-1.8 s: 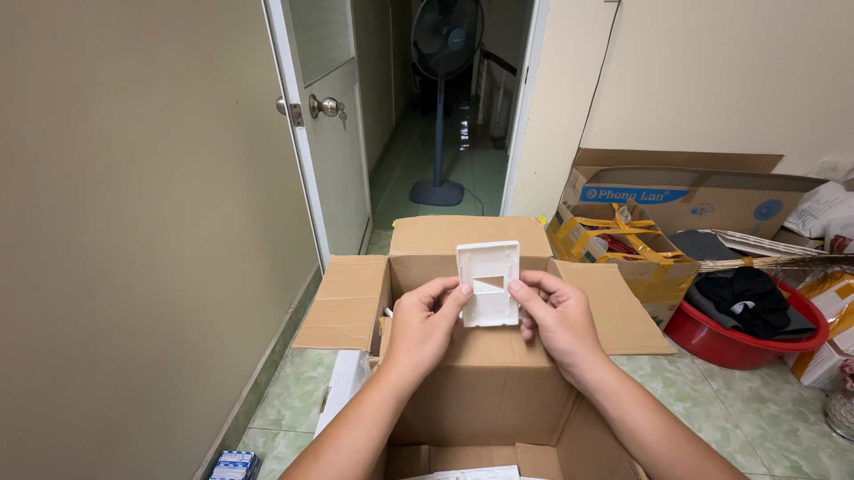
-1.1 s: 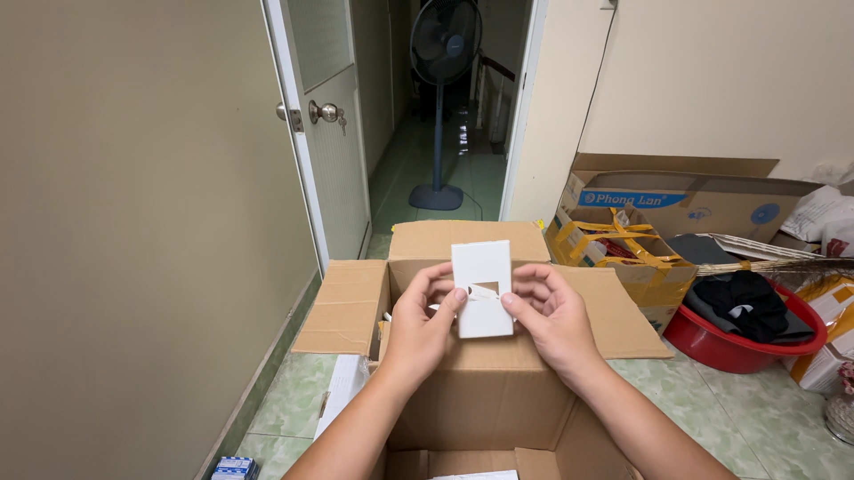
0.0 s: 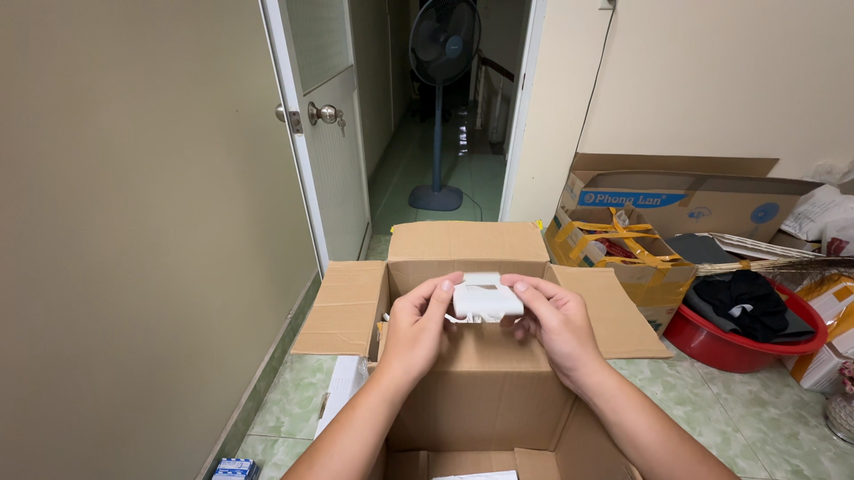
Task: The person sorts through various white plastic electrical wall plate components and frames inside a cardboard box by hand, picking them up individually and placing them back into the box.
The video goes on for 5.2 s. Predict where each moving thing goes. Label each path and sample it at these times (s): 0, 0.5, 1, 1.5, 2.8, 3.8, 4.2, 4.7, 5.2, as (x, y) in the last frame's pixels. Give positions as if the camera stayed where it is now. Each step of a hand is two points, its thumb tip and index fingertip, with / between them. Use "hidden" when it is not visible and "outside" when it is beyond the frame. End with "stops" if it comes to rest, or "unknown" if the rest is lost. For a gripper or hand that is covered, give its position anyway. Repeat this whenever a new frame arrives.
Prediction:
white wall plate with square cutout: (486, 296) (482, 291) (480, 311) (485, 295) (488, 336) hidden hidden hidden hidden
white wall plate with square cutout: (478, 476) (478, 476) (478, 476) (478, 476) (478, 476) (477, 441) (476, 426) (468, 289) (485, 291)
left hand: (446, 284)/(460, 279) (451, 294)/(456, 276) (460, 304)/(462, 282) (454, 297)/(454, 277) (420, 278)/(418, 281) (436, 291)/(433, 297) (438, 289)/(432, 295) (450, 284)/(459, 291) (468, 297)/(462, 281)
right hand: (519, 288)/(503, 280) (509, 295)/(505, 282) (483, 333)/(497, 309) (500, 299)/(510, 280) (502, 326)/(486, 320) outside/(471, 478) (478, 415)/(480, 415) (497, 313)/(475, 280) (498, 299)/(500, 270)

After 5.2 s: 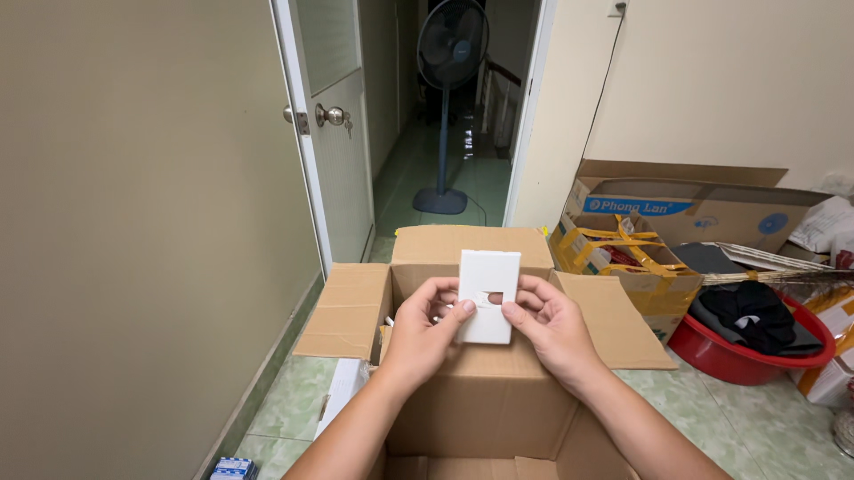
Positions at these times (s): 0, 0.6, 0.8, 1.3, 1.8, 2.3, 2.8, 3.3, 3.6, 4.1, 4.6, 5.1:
left hand: (472, 303)/(466, 287) (473, 305)/(459, 285) (474, 303)/(469, 297) (460, 293)/(468, 291) (462, 305)/(461, 284) (468, 306)/(468, 280) (504, 327)/(494, 307) (453, 293)/(465, 288) (463, 300)/(451, 280) (469, 304)/(472, 284) (462, 293)/(465, 285) (462, 298)/(460, 289)
right hand: (502, 305)/(504, 276) (506, 305)/(515, 273) (507, 302)/(512, 285) (525, 291)/(508, 286) (507, 303)/(519, 295) (513, 300)/(512, 285) (507, 305)/(494, 292) (522, 296)/(508, 288) (507, 308)/(509, 298) (509, 302)/(511, 286) stops

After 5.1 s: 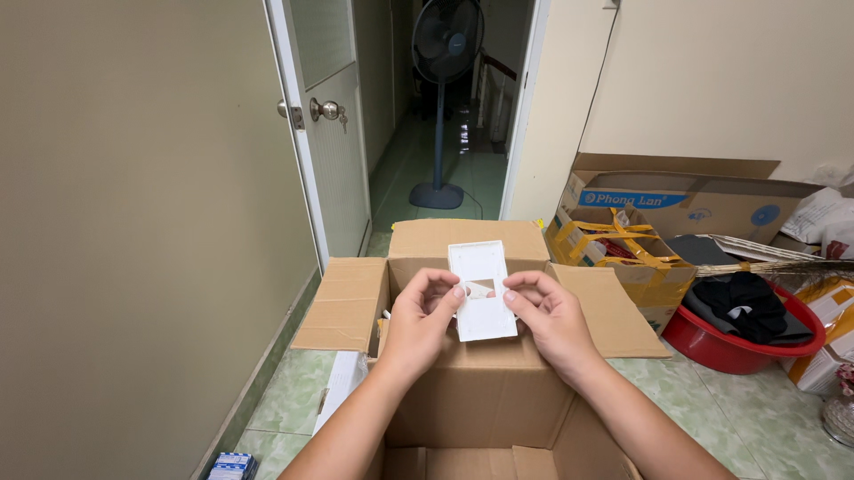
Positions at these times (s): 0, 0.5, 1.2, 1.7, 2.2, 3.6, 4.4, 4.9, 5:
white wall plate with square cutout: (482, 289) (471, 313) (493, 306) (477, 323) (474, 298) hidden hidden hidden hidden
white wall plate with square cutout: hidden hidden outside outside outside (464, 288) (489, 286) (486, 300) (488, 300)
left hand: (458, 290)/(456, 282) (462, 307)/(460, 293) (501, 322)/(468, 294) (419, 276)/(403, 270) (437, 278)/(427, 273) (459, 285)/(471, 287) (471, 298)/(477, 289) (462, 286)/(465, 284) (456, 281)/(470, 288)
right hand: (505, 295)/(504, 280) (472, 336)/(488, 316) (502, 302)/(502, 286) (496, 300)/(485, 305) (463, 438)/(446, 427) (496, 331)/(475, 314) (502, 305)/(504, 283) (510, 293)/(501, 289) (516, 290)/(500, 290)

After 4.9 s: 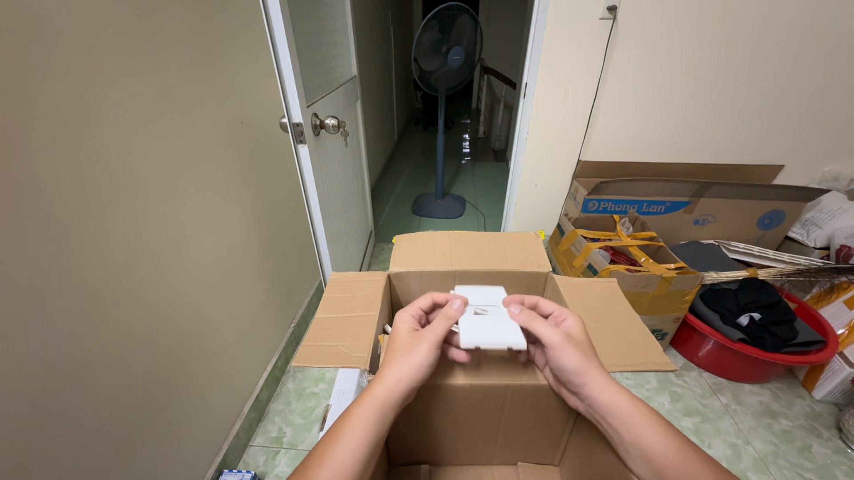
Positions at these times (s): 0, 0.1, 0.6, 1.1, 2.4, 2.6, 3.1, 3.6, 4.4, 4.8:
left hand: (462, 303)/(466, 301) (457, 298)/(471, 305) (464, 306)/(455, 289) (471, 319)/(488, 309) (457, 297)/(477, 309) (470, 309)/(462, 299) (470, 315)/(476, 300) (468, 308)/(473, 300) (468, 311)/(471, 303) (470, 322)/(465, 308)
right hand: (511, 309)/(503, 305) (517, 305)/(502, 306) (513, 311)/(519, 300) (487, 349)/(500, 334) (531, 310)/(516, 302) (516, 318)/(514, 309) (518, 321)/(519, 328) (515, 314)/(508, 307) (520, 310)/(515, 304) (494, 339)/(508, 326)

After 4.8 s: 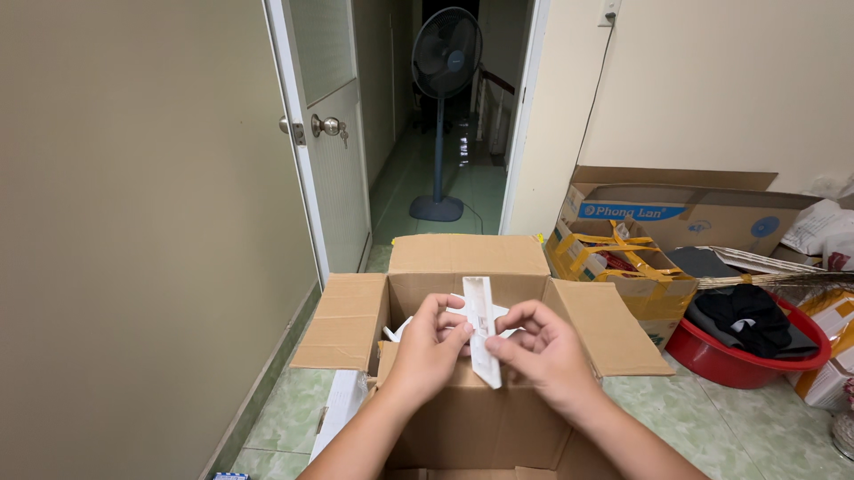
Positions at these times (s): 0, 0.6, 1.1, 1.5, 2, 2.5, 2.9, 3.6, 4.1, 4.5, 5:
white wall plate with square cutout: (482, 329) (495, 313) (491, 344) (471, 327) (471, 317) (471, 317) (471, 317) hidden hidden hidden hidden
white perforated mounting frame: hidden hidden hidden hidden hidden outside (514, 346) (480, 312) (489, 312) (483, 316) (485, 322)
left hand: (468, 325)/(463, 310) (471, 317)/(461, 301) (458, 302)/(443, 293) (430, 293)/(424, 293) (436, 300)/(432, 300) (440, 302)/(436, 302) (440, 309)/(450, 310) (465, 312)/(470, 304) (468, 318)/(473, 313) (459, 311)/(454, 294) (463, 308)/(471, 317)
right hand: (492, 342)/(506, 329) (517, 314)/(523, 313) (503, 349)/(496, 347) (491, 331)/(480, 314) unknown

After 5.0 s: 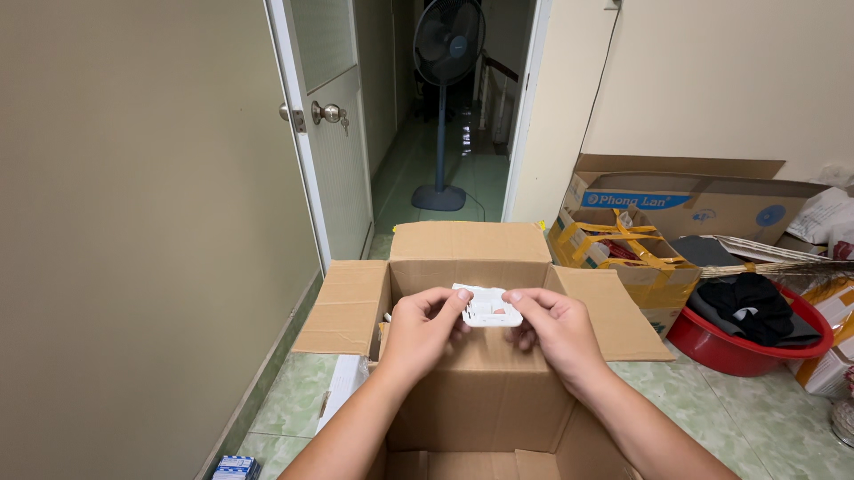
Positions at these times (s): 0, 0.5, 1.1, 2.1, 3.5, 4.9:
white perforated mounting frame: (488, 307) (489, 295) (486, 299) (501, 290) (491, 297) (488, 308)
left hand: (466, 293)/(474, 303) (468, 301)/(454, 296) (472, 307)/(462, 281) (479, 300)/(479, 291) (475, 296)/(469, 272) (467, 303)/(467, 287)
right hand: (511, 296)/(503, 297) (508, 303)/(515, 295) (498, 318)/(508, 297) (513, 292)/(510, 286) (506, 303)/(513, 279) (496, 326)/(518, 311)

